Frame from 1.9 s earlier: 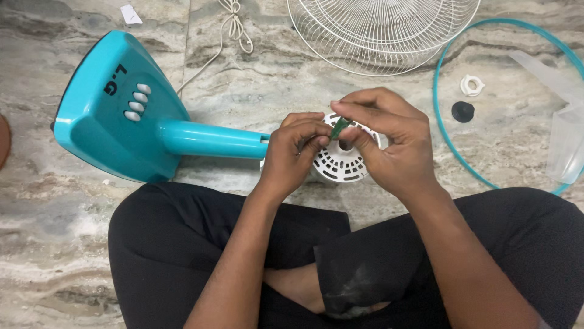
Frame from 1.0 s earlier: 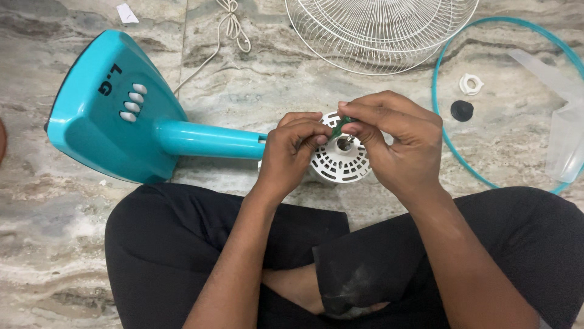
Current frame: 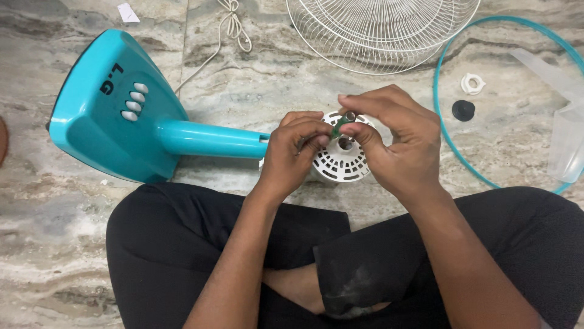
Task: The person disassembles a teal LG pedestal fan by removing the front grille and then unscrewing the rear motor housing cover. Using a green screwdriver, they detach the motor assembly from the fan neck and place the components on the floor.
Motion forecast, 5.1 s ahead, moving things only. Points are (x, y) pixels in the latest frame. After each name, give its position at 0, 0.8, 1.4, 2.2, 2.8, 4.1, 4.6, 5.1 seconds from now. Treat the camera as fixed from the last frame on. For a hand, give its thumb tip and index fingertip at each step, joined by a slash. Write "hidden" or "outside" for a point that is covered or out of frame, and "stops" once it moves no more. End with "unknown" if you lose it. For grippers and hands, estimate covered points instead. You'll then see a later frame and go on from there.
left hand: (329, 139)/(334, 132) (333, 143)/(332, 132) (339, 148)/(330, 135) (335, 142)/(334, 132) (333, 140)/(334, 132) (331, 137)/(334, 133) (330, 135)/(333, 130) (335, 138)/(333, 130)
right hand: (341, 128)/(344, 103) (345, 123)/(342, 112) (340, 129)/(340, 114) (335, 138)/(340, 117) (336, 136)/(340, 117) (334, 133)/(341, 114) (338, 133)/(343, 116) (335, 137)/(340, 114)

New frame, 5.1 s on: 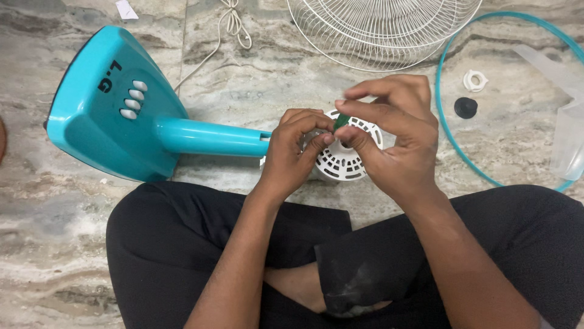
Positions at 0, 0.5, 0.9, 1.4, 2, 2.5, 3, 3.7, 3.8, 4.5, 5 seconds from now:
green screwdriver: (341, 122) (343, 122) (351, 117) (360, 114) (368, 116) (370, 120) (368, 123) (374, 124) (372, 124) (387, 114) (391, 126)
left hand: (337, 137)/(336, 129) (327, 132)/(336, 127) (324, 151)/(336, 133) (324, 146)/(329, 138) (321, 137)/(322, 134) (318, 145)/(320, 139) (324, 135)/(319, 132) (322, 146)/(327, 132) (321, 150)/(325, 136) (325, 129)/(322, 122) (353, 118)/(357, 113)
right hand: (337, 136)/(343, 113) (344, 117)/(340, 103) (355, 111)/(350, 91) (371, 103)/(370, 89) (377, 105)/(379, 88) (380, 105)/(384, 88) (378, 108)/(385, 88) (377, 108)/(388, 85) (377, 108)/(388, 85) (409, 90)/(406, 62) (363, 106)/(353, 114)

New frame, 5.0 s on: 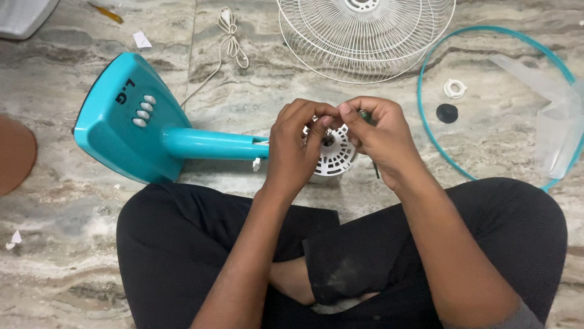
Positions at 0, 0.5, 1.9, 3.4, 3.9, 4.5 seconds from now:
green screwdriver: (367, 123) (399, 134) (402, 108) (393, 111) (392, 110) (398, 104)
small metal screw: hidden (440, 112) (396, 114) (384, 114) (385, 114) (380, 118)
left hand: (331, 118)/(335, 113) (373, 115)/(363, 102) (365, 144)/(357, 126) (361, 142)/(353, 121) stops
right hand: (340, 106)/(333, 115) (375, 103)/(374, 103) (385, 117)/(390, 112) (380, 119)/(384, 115) (381, 115)/(382, 112) (388, 108)/(394, 100)

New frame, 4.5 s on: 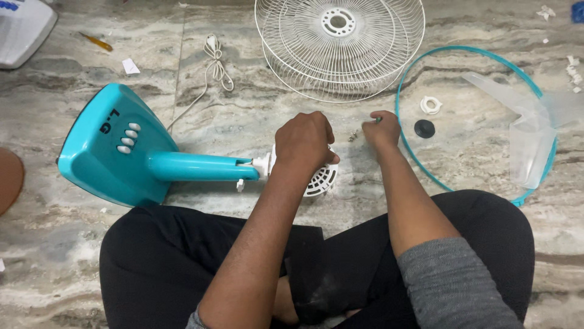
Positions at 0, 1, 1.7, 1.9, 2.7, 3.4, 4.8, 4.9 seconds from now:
green screwdriver: (376, 122) (348, 106) (321, 121) (319, 120) (313, 124) (313, 128) (306, 135) (300, 136)
left hand: (335, 162)/(327, 143) (320, 202)/(293, 142) (315, 207)/(299, 144) (314, 207)/(298, 144) (314, 210)/(301, 151) (316, 207)/(303, 150) stops
right hand: (367, 125)/(373, 118) (344, 97)/(355, 84) (314, 125)/(321, 107) (313, 125)/(318, 108) (305, 131)/(308, 115) (303, 133)/(302, 126) (307, 138)/(299, 128) (308, 134)/(292, 127)

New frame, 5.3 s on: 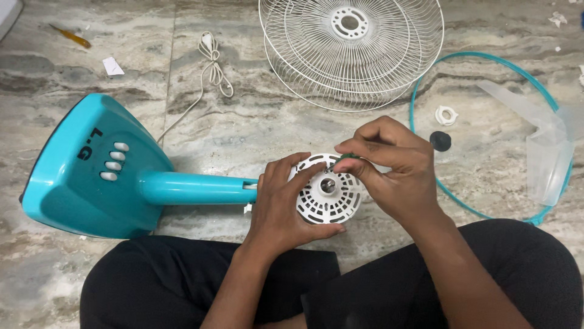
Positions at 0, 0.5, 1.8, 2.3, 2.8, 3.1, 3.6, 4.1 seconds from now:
right hand: (333, 169)/(337, 146) (348, 154)/(348, 137) (332, 169)/(334, 154) (347, 147)/(336, 138) (339, 158)/(336, 144) (331, 179)/(330, 150) (338, 162)/(336, 148) (335, 163)/(337, 143)

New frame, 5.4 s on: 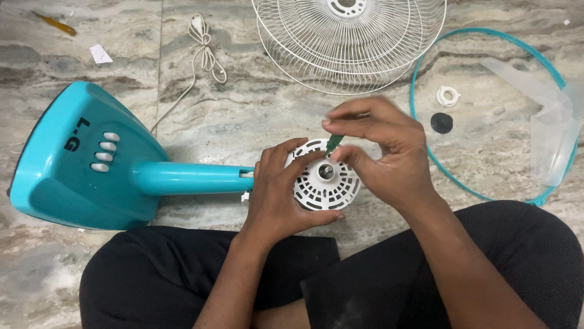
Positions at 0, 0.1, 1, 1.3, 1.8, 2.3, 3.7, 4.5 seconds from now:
right hand: (331, 159)/(330, 133) (329, 146)/(331, 125) (336, 141)/(336, 121) (350, 129)/(334, 119) (338, 142)/(334, 124) (336, 141)/(335, 119) (330, 149)/(328, 125) (343, 133)/(332, 124)

